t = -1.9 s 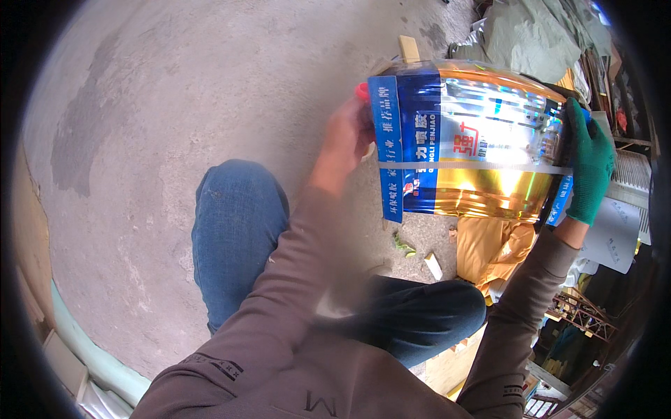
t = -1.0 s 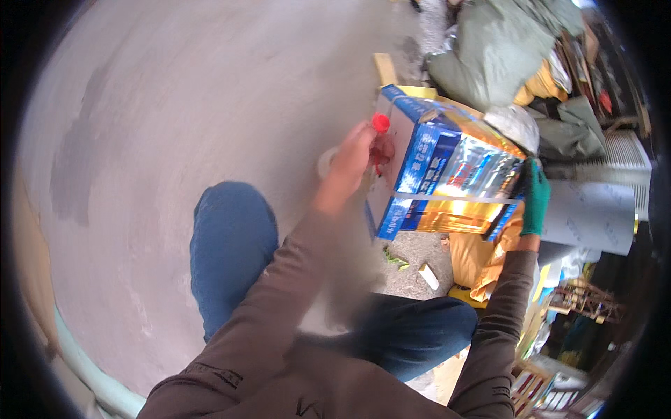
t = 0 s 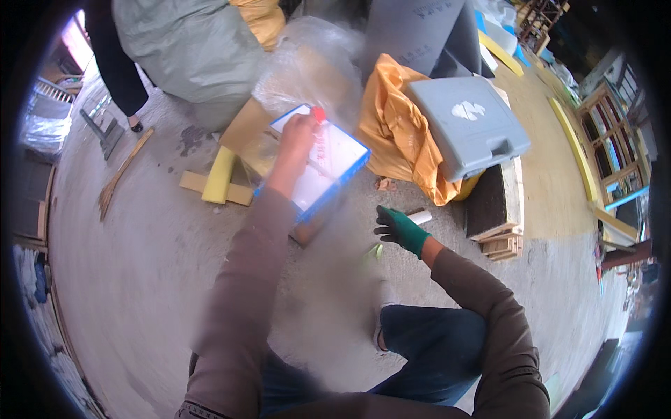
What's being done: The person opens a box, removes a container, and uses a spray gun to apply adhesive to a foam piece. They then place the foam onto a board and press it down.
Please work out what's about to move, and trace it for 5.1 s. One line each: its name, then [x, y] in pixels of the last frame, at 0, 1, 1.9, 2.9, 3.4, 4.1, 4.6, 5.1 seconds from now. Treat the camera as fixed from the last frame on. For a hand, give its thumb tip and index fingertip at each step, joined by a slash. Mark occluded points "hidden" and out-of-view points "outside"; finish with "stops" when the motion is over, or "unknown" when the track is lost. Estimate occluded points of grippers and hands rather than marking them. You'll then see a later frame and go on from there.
small red cap: [319, 114] [271, 157] [273, 160] hidden hidden hidden [275, 158] [270, 162]
left hand: [314, 118]/[317, 124] [269, 152]/[262, 156] [273, 161]/[262, 162] [277, 162]/[283, 160] [278, 156]/[273, 154] [277, 158]/[273, 149] [272, 157]/[272, 151] [230, 196]/[211, 179]
right hand: [382, 208]/[376, 213] [365, 379]/[353, 338] [370, 387]/[359, 351] [390, 385]/[366, 372] [388, 396]/[360, 382] [384, 401]/[361, 381] [369, 400]/[359, 367] [369, 392]/[357, 360]

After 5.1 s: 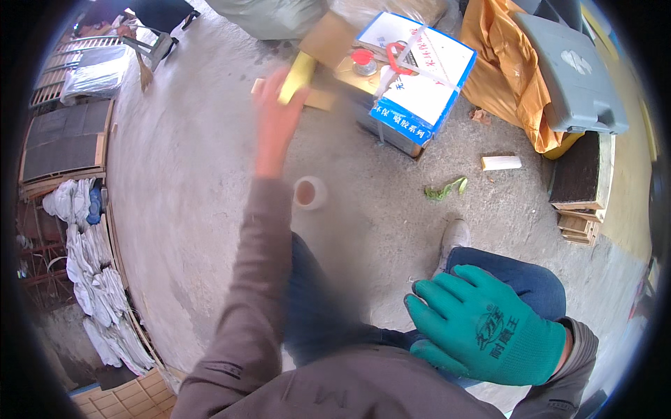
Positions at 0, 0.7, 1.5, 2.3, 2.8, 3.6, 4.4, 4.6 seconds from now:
white plastic spray gun cup: [309, 193] [307, 192] [284, 163] hidden hidden hidden hidden hidden
left hand: [310, 93]/[288, 74] [326, 190]/[289, 204] [299, 193]/[248, 176] unknown
right hand: [425, 351]/[425, 306] [429, 310]/[418, 275] [422, 302]/[411, 288] unknown

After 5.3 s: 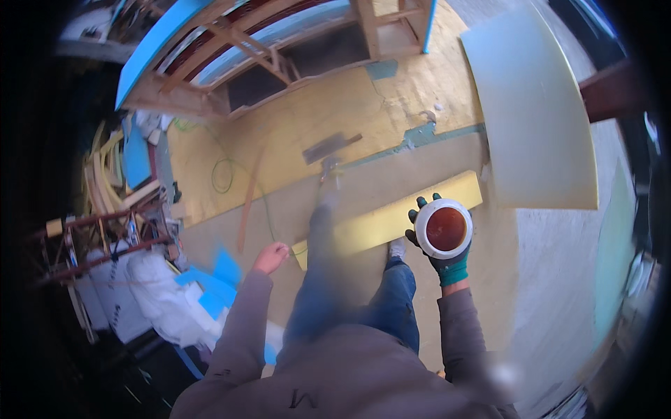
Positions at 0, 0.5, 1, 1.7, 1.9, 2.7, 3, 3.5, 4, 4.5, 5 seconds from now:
white plastic spray gun cup: [443, 228] [410, 224] [400, 227] [391, 235] [380, 231] [292, 341] [269, 362] [247, 346] [230, 348] [241, 332] [226, 345]
metal spray gun with yellow lid: [330, 168] [330, 168] [328, 166] [281, 107] [295, 107] [277, 342] [256, 348] [223, 313] [221, 305] [195, 312] [215, 293]
left hand: [286, 249]/[287, 253] [315, 185]/[314, 187] [323, 173]/[320, 176] [263, 118]/[264, 110] [278, 121]/[283, 100] [243, 345]/[244, 341] [236, 349]/[234, 345] [208, 319]/[205, 315] [206, 310]/[214, 311] [206, 333]/[226, 338] [222, 318]/[240, 318]
right hand: [471, 213]/[436, 197] [428, 213]/[412, 200] [417, 220]/[402, 208] [417, 231]/[396, 210] [385, 229]/[387, 211] [269, 326]/[311, 334] [279, 384]/[291, 350] [251, 366]/[266, 333] [214, 329]/[227, 338] [220, 316]/[250, 323] [231, 364]/[240, 336]

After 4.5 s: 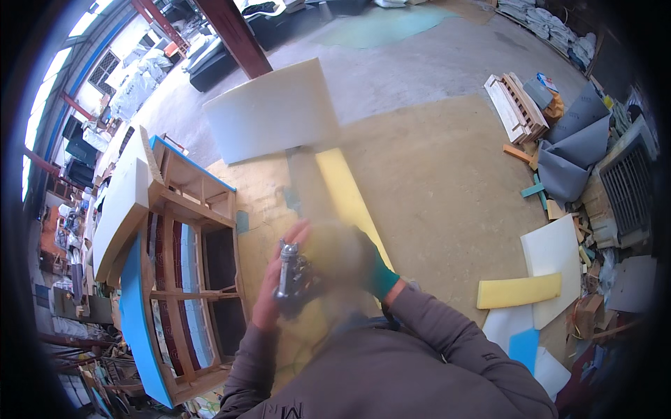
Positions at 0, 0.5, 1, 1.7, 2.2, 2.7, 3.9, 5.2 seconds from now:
white plastic spray gun cup: [341, 253] [334, 251] [335, 253] [335, 266] [324, 264] [318, 252] [314, 253] [312, 263]
metal spray gun with yellow lid: [291, 272] [282, 252] [283, 266] [288, 274] [282, 279] [276, 264] [287, 251] [269, 272]
left hand: [311, 262]/[305, 229] [310, 256]/[304, 231] [315, 262]/[308, 232] [321, 296]/[328, 240] [335, 285]/[325, 239] [329, 272]/[315, 230] [322, 254]/[307, 226] [317, 273]/[299, 236]
right hand: [320, 270]/[318, 232] [349, 240]/[318, 231] [359, 231]/[329, 234] [349, 241]/[327, 242] [336, 247]/[320, 247] [321, 259]/[300, 239] [299, 269]/[292, 234] [314, 266]/[304, 249]

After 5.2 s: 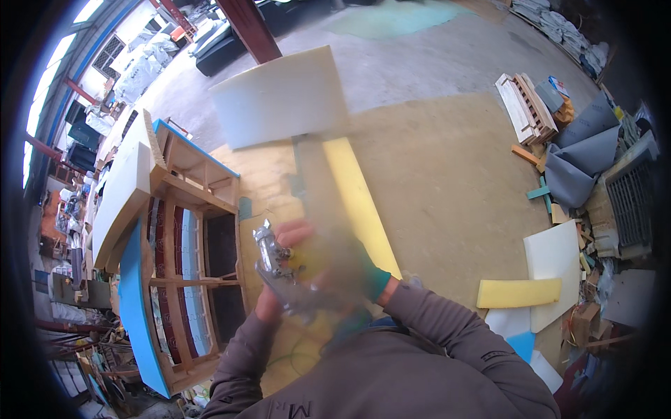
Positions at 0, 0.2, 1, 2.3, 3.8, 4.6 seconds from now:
white plastic spray gun cup: [320, 257] [320, 259] [289, 258] [244, 222] [242, 189] [237, 188]
metal spray gun with yellow lid: [277, 267] [276, 268] [251, 258] [234, 219] [234, 195] [227, 192]
large white foam slab: [280, 98] [280, 98] [280, 98] [280, 98] [281, 106] [281, 126]
left hand: [327, 270]/[311, 231] [326, 274]/[308, 236] [244, 279]/[252, 268] [234, 228]/[231, 229] [236, 197]/[232, 199] [228, 195]/[225, 197]
right hand: [322, 261]/[312, 242] [320, 263]/[309, 245] [272, 269]/[266, 246] [381, 259]/[378, 262] [275, 66]/[282, 57] [263, 99]/[265, 93]

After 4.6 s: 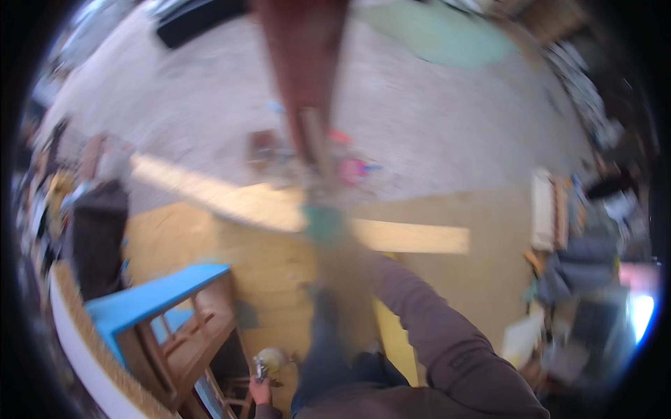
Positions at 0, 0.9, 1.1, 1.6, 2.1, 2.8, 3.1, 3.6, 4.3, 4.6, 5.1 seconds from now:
white plastic spray gun cup: [272, 359] [291, 372] [302, 378] [306, 374] hidden hidden hidden hidden [375, 402] [373, 397] [380, 394]
metal spray gun with yellow lid: [260, 369] [272, 367] [283, 375] [290, 372] hidden hidden hidden hidden [366, 415] [366, 408] [374, 403]
large white foam slab: [299, 215] [538, 359] [512, 329] [472, 274] stops
long yellow foam strip: [396, 330] [396, 330] [396, 330] [396, 330] [396, 330] [396, 330] [396, 330] [396, 330] [396, 330] [396, 330] [413, 349]
left hand: [268, 378]/[264, 379] [273, 380]/[272, 372] [281, 387]/[282, 378] [290, 383]/[291, 376] [279, 385]/[276, 377] [328, 375]/[324, 369] [320, 381]/[317, 375] [281, 387]/[277, 381] [392, 321]/[396, 318] [385, 318]/[402, 314] [415, 328]/[422, 322]
right hand: [307, 236]/[306, 210] [528, 361]/[542, 352] [476, 368]/[493, 358] [400, 414]/[406, 409] outside [405, 412]/[404, 410] outside/[394, 418] outside [366, 414]/[361, 415] [365, 408]/[361, 409] [373, 401]/[372, 402]

